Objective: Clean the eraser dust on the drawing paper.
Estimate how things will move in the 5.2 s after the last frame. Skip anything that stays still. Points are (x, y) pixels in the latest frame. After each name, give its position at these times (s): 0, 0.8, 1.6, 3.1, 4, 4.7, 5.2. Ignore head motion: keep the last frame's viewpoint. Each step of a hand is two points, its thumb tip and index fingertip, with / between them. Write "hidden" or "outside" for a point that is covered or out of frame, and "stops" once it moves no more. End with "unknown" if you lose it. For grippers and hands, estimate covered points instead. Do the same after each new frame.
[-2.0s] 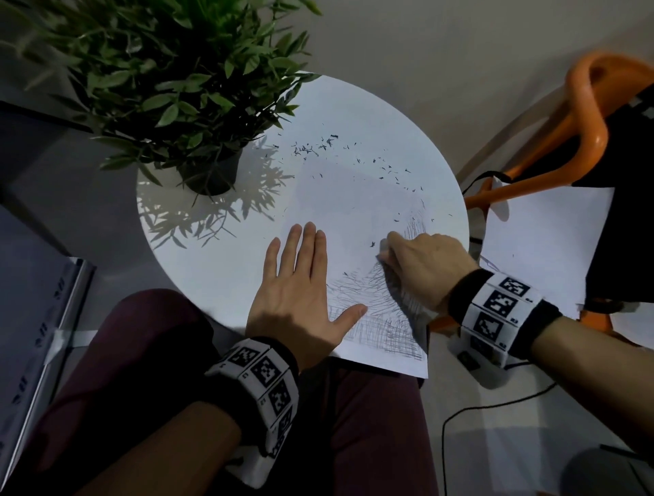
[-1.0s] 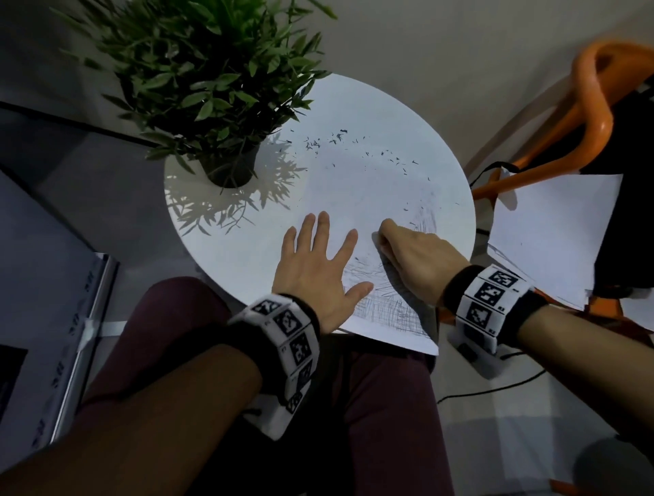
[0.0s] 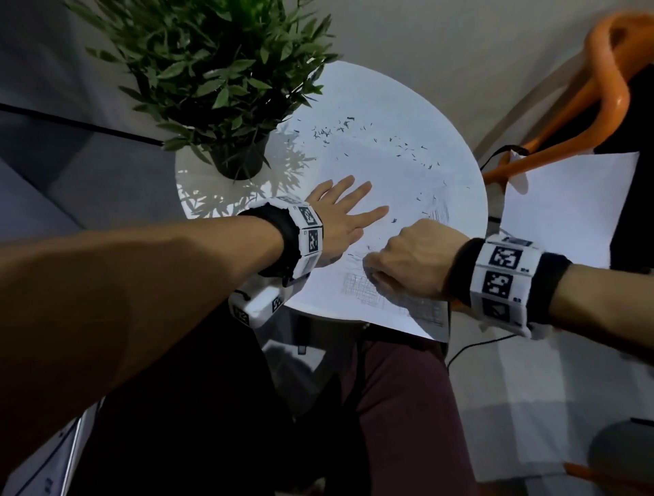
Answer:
small white eraser: hidden hidden hidden hidden (358, 270) (371, 261) (382, 254)
left hand: (360, 221)/(384, 201) (361, 220)/(385, 198) (359, 220)/(383, 198) (340, 216)/(382, 193) (346, 213)/(381, 191) (354, 211)/(381, 191) (347, 212)/(382, 192)
right hand: (372, 264)/(376, 263) (367, 264)/(380, 263) (358, 267)/(365, 264) (355, 226)/(364, 226) (361, 269)/(366, 267) (366, 232)/(378, 232) (383, 247)/(385, 276)

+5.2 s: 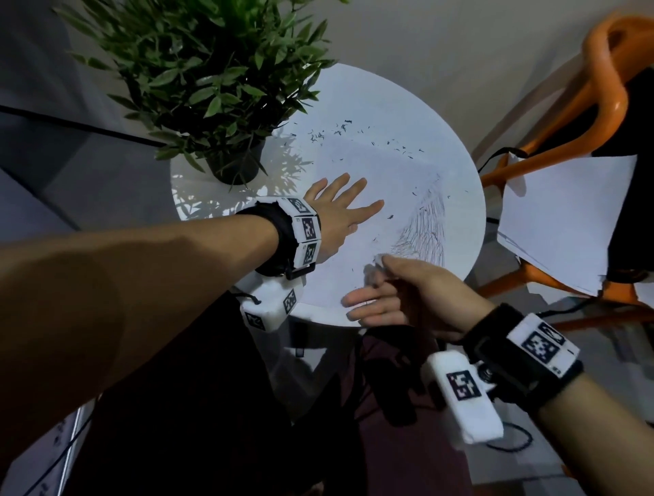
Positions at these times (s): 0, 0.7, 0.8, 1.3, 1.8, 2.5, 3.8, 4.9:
small white eraser: (379, 261) (378, 232) (346, 265) (389, 213) (368, 234) (339, 264) (370, 207) (382, 216)
left hand: (345, 217)/(380, 197) (339, 217)/(375, 191) (339, 216)/(374, 190) (335, 206)/(371, 187) (336, 211)/(372, 190) (337, 210)/(372, 189) (328, 207)/(359, 185) (334, 204)/(367, 184)
right hand: (380, 253)/(382, 283) (378, 227)/(376, 254) (350, 254)/(353, 281) (389, 209)/(380, 235) (341, 268)/(361, 278) (340, 264)/(348, 264) (373, 205)/(359, 226) (391, 205)/(374, 226)

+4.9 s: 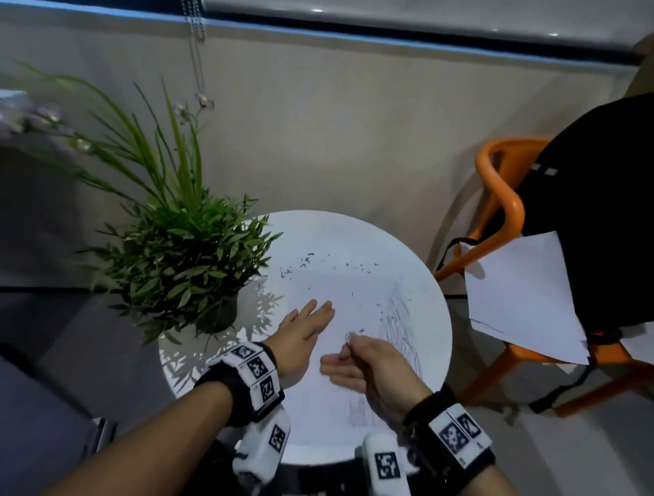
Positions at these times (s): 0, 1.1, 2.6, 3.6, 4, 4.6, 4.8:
small white eraser: (349, 337) (396, 292) (338, 361) (343, 353) (341, 373) (351, 353) (353, 365)
left hand: (309, 330)/(335, 306) (314, 331)/(331, 304) (352, 395)/(325, 343) (351, 397)/(325, 345) (352, 398)/(328, 347) (325, 376)/(336, 339) (329, 375)/(334, 341)
right hand: (354, 326)/(344, 348) (396, 287)/(383, 305) (338, 369)/(348, 367) (341, 359)/(347, 347) (343, 382)/(347, 377) (349, 356)/(358, 346) (355, 367)/(367, 365)

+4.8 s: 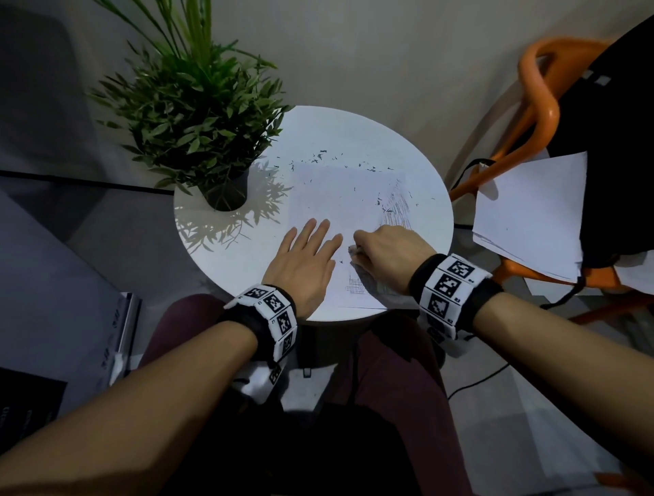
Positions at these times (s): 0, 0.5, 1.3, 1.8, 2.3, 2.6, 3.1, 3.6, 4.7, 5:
small white eraser: (354, 248) (354, 247) (364, 274) (344, 281) (357, 280) (350, 273) (339, 280) (341, 281) (380, 266) hidden
left hand: (331, 256)/(338, 229) (332, 259)/(338, 228) (330, 253)/(338, 229) (326, 252)/(338, 229) (314, 264)/(338, 226) (321, 265)/(338, 225) (324, 265)/(339, 226) (322, 264)/(339, 226) stops
right hand: (355, 251)/(367, 250) (352, 248)/(364, 251) (354, 273)/(360, 279) (335, 282)/(342, 280) (347, 283)/(354, 279) (339, 276)/(345, 271) (331, 284)/(337, 280) (330, 286)/(335, 281) (371, 270)/(377, 266) (334, 272)/(336, 265)

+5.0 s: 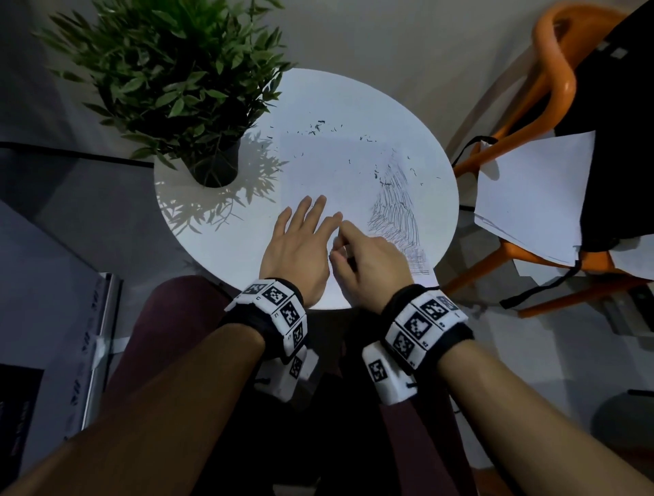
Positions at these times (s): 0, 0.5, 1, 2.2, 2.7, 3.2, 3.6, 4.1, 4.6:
small white eraser: hidden hidden hidden (382, 236) (339, 249) (351, 249) (372, 246) (352, 249) (371, 250)
drawing paper with pencil scribbles: (346, 209) (346, 208) (346, 206) (329, 205) (324, 203) stops
left hand: (317, 248)/(338, 204) (317, 246)/(339, 203) (320, 247)/(339, 204) (320, 222)/(318, 197) (315, 214)/(310, 192) (305, 221)/(313, 193) (299, 232)/(314, 189) stops
right hand: (335, 256)/(338, 248) (338, 252)/(342, 248) (341, 255)/(345, 251) (370, 232)/(372, 238) (325, 247)/(330, 251) (338, 248)/(346, 250) (358, 244)/(365, 244) (338, 251)/(346, 250) (357, 248)/(367, 252)

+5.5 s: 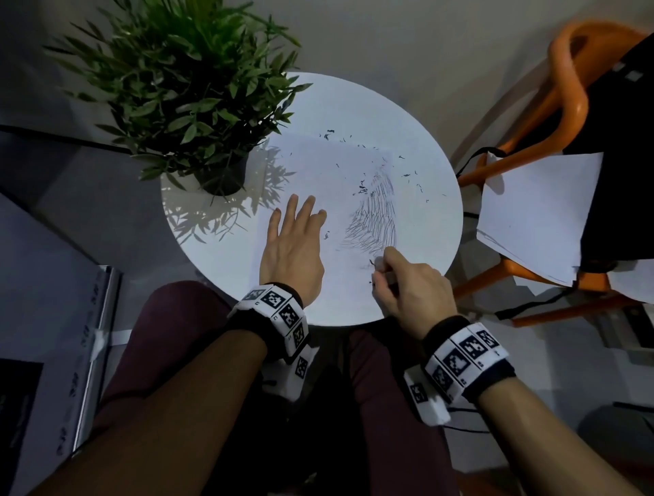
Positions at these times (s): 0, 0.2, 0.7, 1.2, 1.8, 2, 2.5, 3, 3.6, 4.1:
small white eraser: (388, 275) (362, 266) (377, 261) (389, 213) (345, 264) (373, 266) (364, 233) (380, 188) (384, 213) (343, 237)
left hand: (302, 246)/(320, 204) (301, 247)/(320, 203) (302, 245)/(320, 205) (301, 245)/(320, 206) (305, 248)/(320, 204) (300, 248)/(320, 204) (302, 247)/(321, 203) (278, 243)/(294, 198) (296, 239)/(312, 205) (310, 244)/(321, 200)
right hand: (374, 277)/(385, 275) (349, 266)/(358, 266) (379, 248)/(371, 260) (389, 211)/(390, 215) (333, 264)/(343, 266) (358, 261)/(372, 264) (356, 236)/(364, 237) (384, 181)/(377, 188) (377, 210)/(386, 222) (336, 245)/(344, 240)

